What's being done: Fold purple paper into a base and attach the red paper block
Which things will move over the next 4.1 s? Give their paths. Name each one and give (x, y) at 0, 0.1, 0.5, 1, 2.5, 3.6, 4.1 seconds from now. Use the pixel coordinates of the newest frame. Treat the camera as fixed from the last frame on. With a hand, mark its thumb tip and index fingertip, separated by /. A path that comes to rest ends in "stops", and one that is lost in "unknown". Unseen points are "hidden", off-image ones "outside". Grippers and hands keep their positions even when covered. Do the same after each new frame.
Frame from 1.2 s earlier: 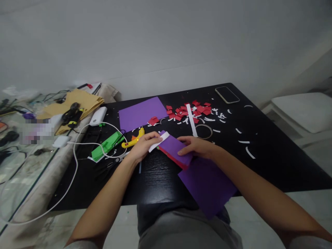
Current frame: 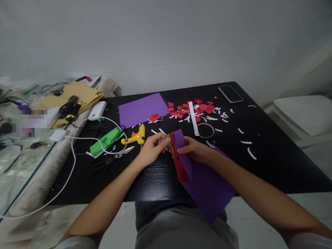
folded purple card with red paper block: (181, 155) (181, 155) (181, 153) (182, 149) (177, 144) (181, 140) (174, 151)
short white paper strip: hidden hidden hidden (158, 149) hidden hidden (173, 141)
left hand: (173, 139)/(167, 145) (173, 138)/(168, 145) (173, 141)/(170, 145) (179, 156)/(173, 145) (169, 150)/(173, 151) (168, 144)/(174, 139) (175, 170)/(173, 153)
right hand: (178, 154)/(171, 145) (179, 152)/(171, 143) (173, 151)/(170, 143) (173, 154)/(173, 146) (177, 150)/(172, 145) (190, 139)/(182, 136) (180, 171)/(176, 151)

